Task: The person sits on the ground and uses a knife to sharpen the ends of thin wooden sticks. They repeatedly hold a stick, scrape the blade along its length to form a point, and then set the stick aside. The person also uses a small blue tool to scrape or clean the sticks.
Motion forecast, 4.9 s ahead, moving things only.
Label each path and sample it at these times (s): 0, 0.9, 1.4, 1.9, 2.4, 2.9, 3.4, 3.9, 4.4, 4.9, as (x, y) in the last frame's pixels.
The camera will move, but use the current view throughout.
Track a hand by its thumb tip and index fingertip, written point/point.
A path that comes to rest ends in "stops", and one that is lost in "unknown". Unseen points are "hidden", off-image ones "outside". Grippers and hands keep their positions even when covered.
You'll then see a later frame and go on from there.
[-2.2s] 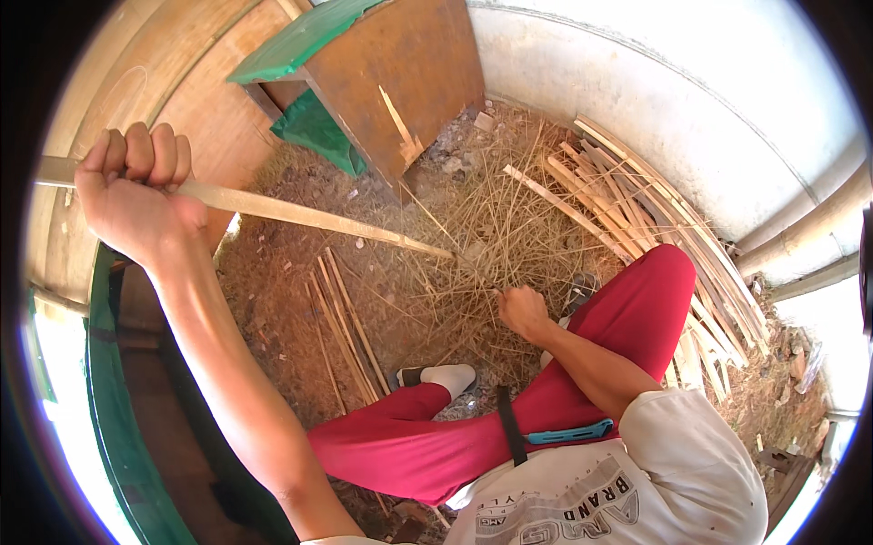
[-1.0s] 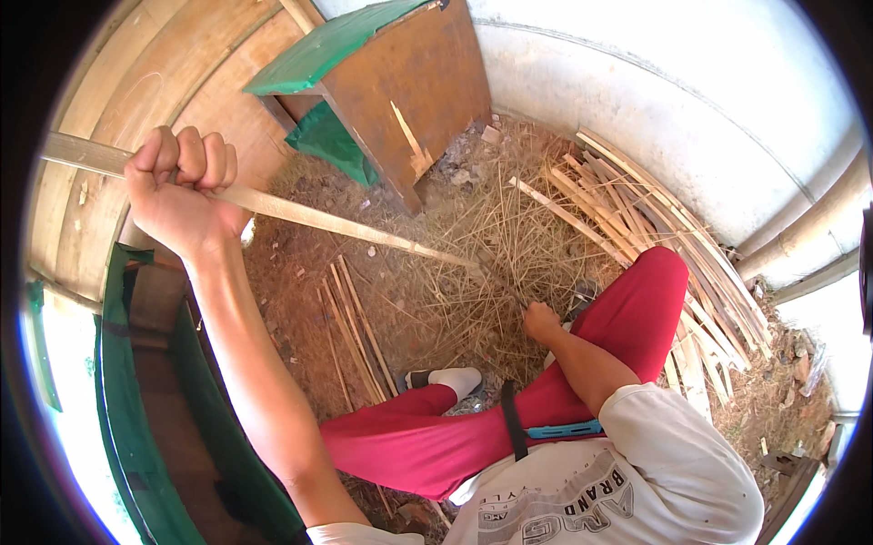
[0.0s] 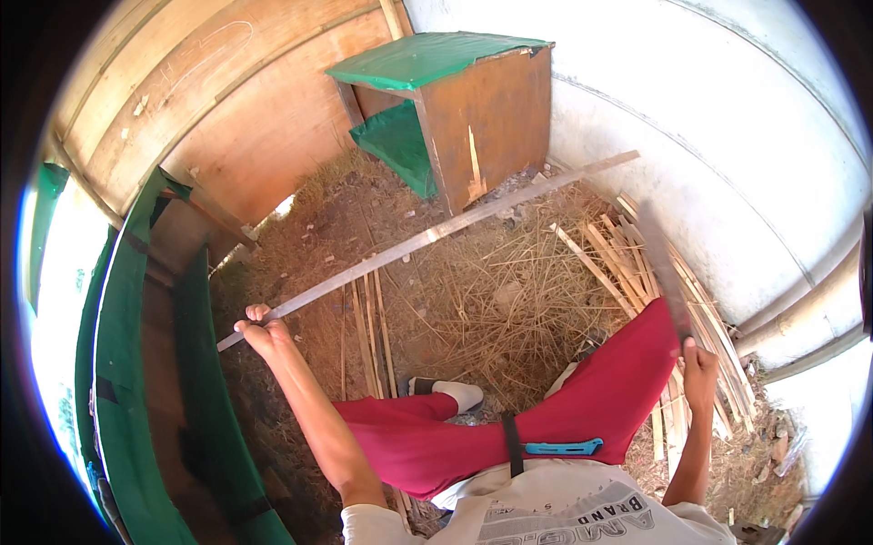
long thin bamboo strip: (431, 236) (450, 292) (459, 298) (477, 287) (502, 299) (523, 255) (542, 223) (562, 222) (542, 228) (492, 225)
blue utility knife: (563, 448) (563, 448) (563, 448) (555, 445) (622, 341) (601, 251) (621, 235) (599, 237) (567, 245) (559, 233)
left hand: (232, 317)/(247, 315) (259, 344)/(272, 346) (262, 349)/(277, 343) (277, 333)/(291, 334) (313, 332)/(332, 324) (377, 300)/(391, 296) (407, 455)/(399, 428) (338, 383)/(317, 378) (497, 272)/(500, 245) (457, 276)/(466, 276)
right hand: (686, 339)/(673, 357) (609, 470)/(609, 475) (651, 432)/(650, 439) (565, 454)/(566, 442) (601, 334)/(600, 338) (593, 216)/(585, 228) (614, 205)/(610, 211) (587, 210)/(582, 216) (551, 219)/(549, 225) (553, 225)/(541, 232)

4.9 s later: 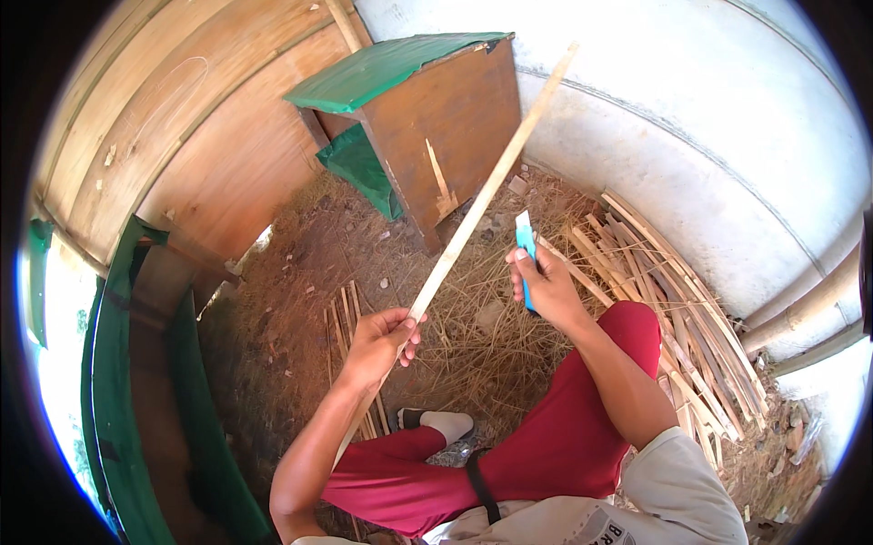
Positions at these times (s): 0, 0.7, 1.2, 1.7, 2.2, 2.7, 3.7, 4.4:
long thin bamboo strip: (447, 259) (435, 329) (446, 333) (446, 353) (455, 398) (454, 410) (452, 339) (451, 354)
blue utility knife: (527, 259) (483, 309) (478, 322) (477, 323) (510, 288) (536, 268) (491, 321) (478, 326)
left hand: (413, 321)/(424, 319) (420, 376)/(437, 381) (430, 378)/(447, 388) (430, 397)/(442, 413) (418, 464)/(430, 480) (387, 499)/(401, 512) (457, 378)/(448, 391) (446, 386)/(439, 403)
right hand: (517, 251)/(506, 258) (475, 316)/(480, 308) (467, 330)/(472, 317) (475, 327)/(483, 317) (508, 292)/(517, 290) (539, 273)/(553, 278) (485, 328)/(490, 326) (475, 333)/(481, 320)

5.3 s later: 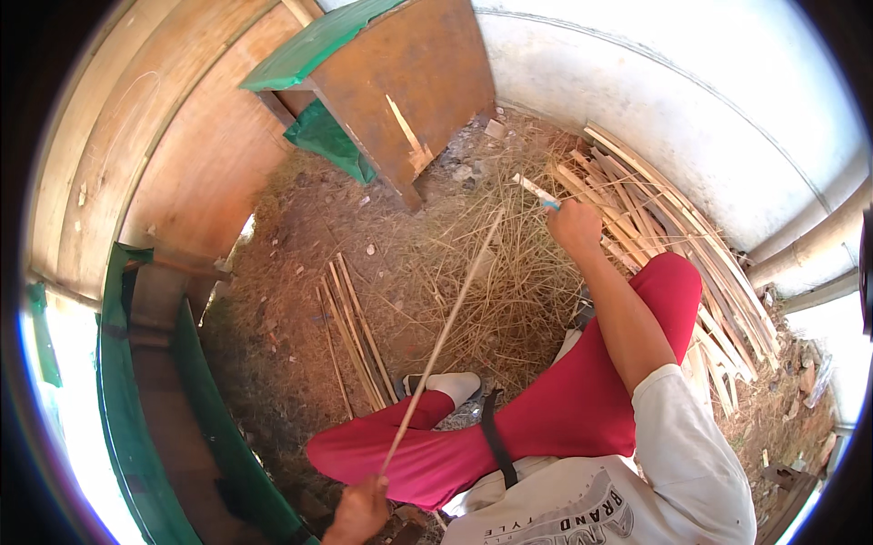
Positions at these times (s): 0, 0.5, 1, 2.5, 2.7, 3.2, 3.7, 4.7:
long thin bamboo strip: (427, 371) (418, 303) (436, 268) (433, 226) (432, 260) (435, 296) (448, 329) (418, 382)
blue utility knife: (552, 204) (477, 280) (502, 245) (499, 184) (470, 227) (473, 234) (482, 224) (540, 185)
left hand: (384, 480)/(376, 486) (388, 336)/(377, 341) (329, 357)/(323, 358) (410, 306)/(405, 301) (404, 334)/(414, 331) (418, 383)/(434, 391) (422, 442)/(436, 449) (370, 532)/(375, 536)
right hand: (543, 208)/(562, 219) (482, 277)/(472, 260) (504, 252)/(497, 238) (492, 188)/(492, 188) (465, 232)/(472, 224) (464, 238)/(473, 228) (473, 229)/(486, 223) (536, 190)/(550, 200)

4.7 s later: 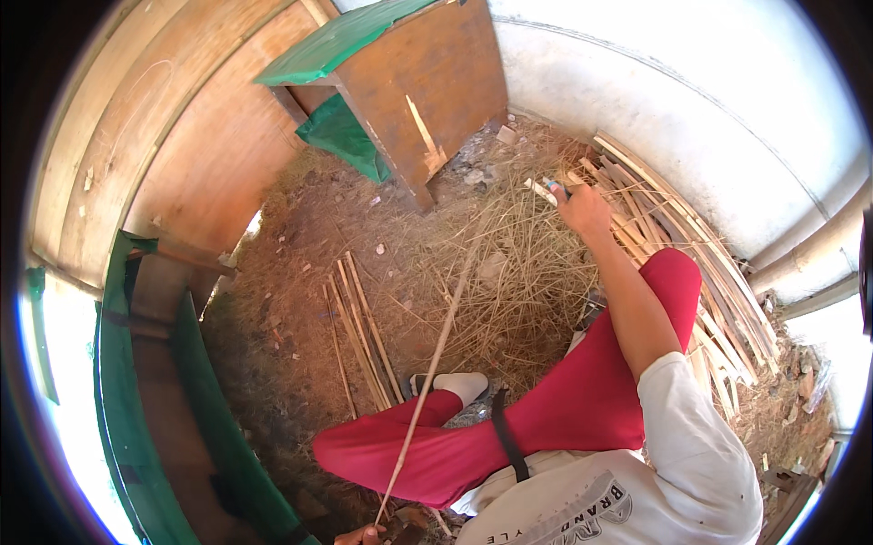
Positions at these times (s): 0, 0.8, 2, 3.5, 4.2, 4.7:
long thin bamboo strip: (430, 377) (475, 299) (468, 346) (445, 388) (444, 284) (449, 288)
blue utility knife: (557, 188) (505, 265) (505, 248) (570, 231) (594, 186) (584, 193)
left hand: (376, 530)/(380, 534) (466, 369)/(468, 391) (449, 429)/(447, 441) (405, 528)/(400, 532) (367, 381)/(354, 381) (353, 401)/(341, 400)
right hand: (553, 193)/(565, 203) (496, 270)/(504, 270) (496, 255)/(511, 256) (559, 226)/(578, 234) (568, 169)/(572, 178) (565, 163)/(562, 177)

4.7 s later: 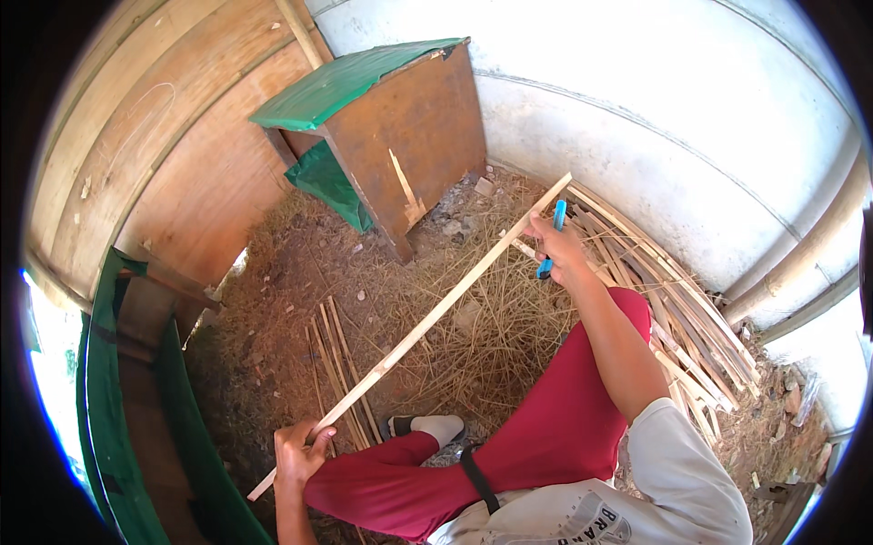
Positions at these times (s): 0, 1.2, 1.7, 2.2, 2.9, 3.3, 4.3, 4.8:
long thin bamboo strip: (423, 328) (442, 293) (450, 289) (450, 303) (438, 292) (439, 293) (423, 277) (354, 307)
blue utility knife: (552, 238) (585, 221) (584, 218) (582, 218) (591, 217) (593, 216) (583, 218) (587, 221)
left hand: (333, 431)/(321, 429) (358, 349)/(344, 331) (436, 290)/(432, 285) (424, 283)/(428, 291) (364, 334)/(354, 330) (365, 333)/(358, 340) (342, 330)/(340, 337) (290, 375)/(284, 381)
right hand: (534, 212)/(532, 224) (579, 192)/(573, 196) (576, 188)/(572, 195) (574, 188)/(569, 195) (585, 187)/(577, 190) (587, 187)/(581, 190) (575, 183)/(568, 195) (578, 184)/(568, 193)

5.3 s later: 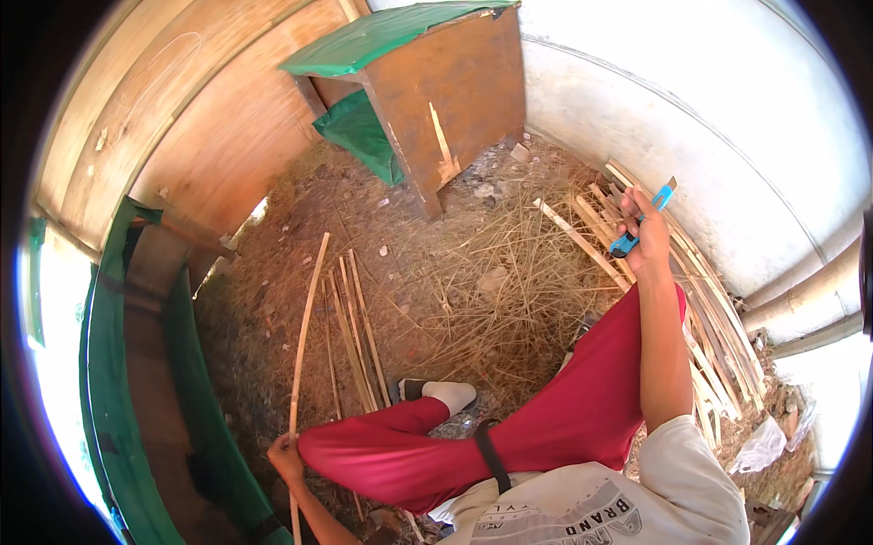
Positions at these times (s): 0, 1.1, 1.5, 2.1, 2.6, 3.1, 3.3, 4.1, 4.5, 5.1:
long thin bamboo strip: (296, 388) (368, 352) stops
blue utility knife: (644, 221) (641, 222) (728, 238) (701, 341) (687, 355) (688, 353) (685, 347) (691, 358) (689, 342) (709, 325)
pale-tipped bamboo slat: (626, 286) (626, 286) (626, 286) (626, 286) (638, 292) (632, 314) (632, 319) (588, 261) stops
left hand: (296, 435)/(293, 435) (346, 487)/(357, 460) (369, 491)/(372, 467) (353, 487)/(358, 470) unknown
right hand: (636, 185)/(626, 191) (638, 190)/(628, 204) (706, 204)/(710, 209) (690, 349)/(700, 346) (678, 356)/(695, 343) (678, 353)/(689, 361) (678, 353)/(689, 353) (678, 350)/(683, 356) (686, 346)/(691, 349) (706, 321)/(712, 312)

